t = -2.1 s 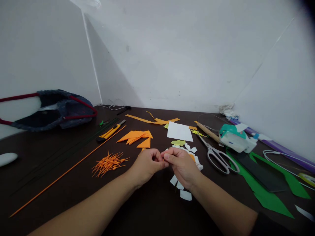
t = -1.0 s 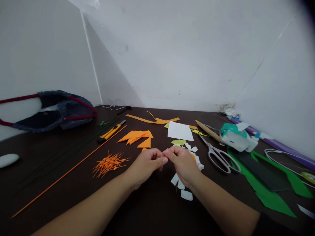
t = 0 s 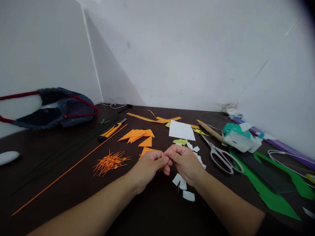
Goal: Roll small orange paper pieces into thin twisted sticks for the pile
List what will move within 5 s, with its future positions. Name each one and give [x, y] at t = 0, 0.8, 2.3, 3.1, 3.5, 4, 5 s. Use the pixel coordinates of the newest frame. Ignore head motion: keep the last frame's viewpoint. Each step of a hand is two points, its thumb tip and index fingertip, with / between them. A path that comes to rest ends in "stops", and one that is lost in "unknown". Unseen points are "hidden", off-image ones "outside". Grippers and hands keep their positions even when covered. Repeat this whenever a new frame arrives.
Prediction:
thin twisted orange paper stick: [161, 168] [164, 165] [166, 160] [165, 158] [164, 154] [163, 158] [162, 149]
left hand: [169, 157]/[172, 165] [169, 155]/[172, 166] [167, 162]/[161, 164] [166, 160]/[160, 163] [163, 158]/[157, 160] [168, 162]/[166, 158] [161, 149]/[162, 157]
right hand: [168, 152]/[169, 157] [170, 157]/[167, 155] [167, 150]/[176, 161] [169, 152]/[172, 158] [174, 148]/[170, 143] [173, 157]/[170, 159] [166, 152]/[159, 144]

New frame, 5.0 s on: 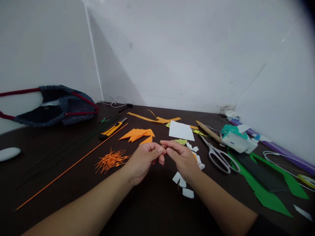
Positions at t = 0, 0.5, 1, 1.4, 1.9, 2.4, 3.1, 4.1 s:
thin twisted orange paper stick: [163, 148] [170, 156] [163, 156] [165, 153] [169, 158] stops
left hand: [163, 147]/[163, 155] [170, 157]/[170, 160] [163, 157]/[161, 161] [168, 158]/[163, 158] [171, 161]/[168, 166] [171, 161]/[168, 165] [170, 160]/[169, 168] [167, 162]/[164, 167]
right hand: [167, 151]/[161, 143] [171, 149]/[172, 152] [166, 150]/[167, 154] [172, 147]/[166, 145] [169, 150]/[174, 157] [174, 144]/[170, 150] [171, 147]/[181, 157] [171, 145]/[180, 159]

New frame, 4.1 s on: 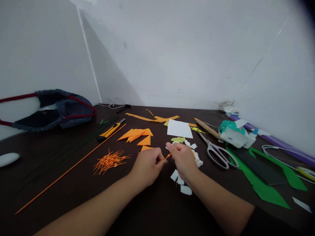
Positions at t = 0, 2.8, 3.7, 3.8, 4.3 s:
left hand: [165, 160]/[161, 165] [138, 145]/[137, 147] [153, 162]/[154, 161] [153, 163]/[154, 161] [159, 163]/[163, 165]
right hand: [168, 143]/[177, 156] [197, 190]/[203, 192] [165, 162]/[162, 163] [164, 164]/[161, 164] [174, 168]/[168, 169]

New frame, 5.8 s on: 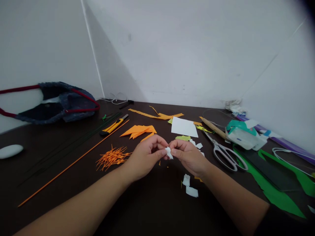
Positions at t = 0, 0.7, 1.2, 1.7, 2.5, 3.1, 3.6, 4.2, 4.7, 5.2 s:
small white paper piece: [169, 153] [166, 152] [159, 157] [161, 156] [168, 156] [166, 159] [170, 162] [163, 162] [158, 162] [162, 155]
small white paper piece: hidden hidden [156, 160] [159, 158] [150, 163] [148, 165] stops
left hand: [168, 151]/[168, 147] [167, 150]/[164, 155] [158, 154]/[154, 157] [160, 153]/[157, 155] [147, 159]/[147, 159] unknown
right hand: [170, 151]/[171, 152] [170, 152]/[170, 153] [172, 151]/[172, 152] [165, 160]/[164, 157] [171, 156]/[174, 155] [169, 157]/[171, 159] [170, 159]/[169, 160] [172, 163]/[168, 166] [163, 161]/[161, 164] [166, 154]/[165, 157]

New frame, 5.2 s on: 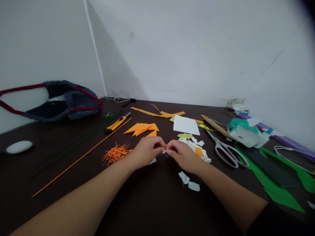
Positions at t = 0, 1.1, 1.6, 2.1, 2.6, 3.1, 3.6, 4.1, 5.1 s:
orange paper triangle: [155, 145] [155, 145] [155, 145] [155, 145] [155, 145] [154, 146] [163, 127] [172, 149] [166, 157]
small white paper piece: [164, 151] [169, 149] [168, 150] [166, 151] [170, 147] [174, 143] [175, 143] hidden hidden
left hand: [164, 150]/[166, 151] [171, 148]/[170, 154] [170, 143]/[176, 154] [169, 144]/[168, 154] [149, 133]/[148, 137] [146, 148]/[149, 146] [155, 131]/[154, 133] [162, 146]/[165, 150] [172, 146]/[169, 148]
right hand: [169, 151]/[168, 153] [170, 150]/[164, 145] [171, 147]/[168, 150] [168, 150]/[171, 156] [168, 152]/[173, 156] [175, 140]/[178, 149] [179, 136]/[177, 140] [180, 135]/[180, 141] [170, 155]/[171, 156]

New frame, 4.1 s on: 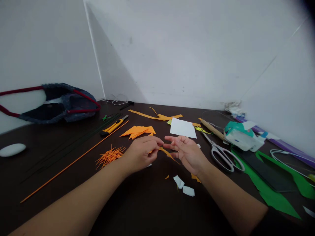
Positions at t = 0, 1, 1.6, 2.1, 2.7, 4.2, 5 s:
orange paper triangle: [166, 153] [160, 161] [167, 162] [164, 159] [168, 160] [167, 161] [166, 158]
left hand: [156, 149]/[160, 154] [167, 150]/[163, 152] [170, 153]/[174, 152] [169, 149]/[171, 151] [168, 151]/[169, 154] [166, 153]/[168, 157] [169, 155]/[169, 157]
right hand: [175, 138]/[175, 145] [164, 159]/[166, 159] [167, 151]/[165, 150] [170, 152]/[164, 144] [170, 149]/[166, 146] [169, 154]/[167, 155] [170, 155]/[164, 155]

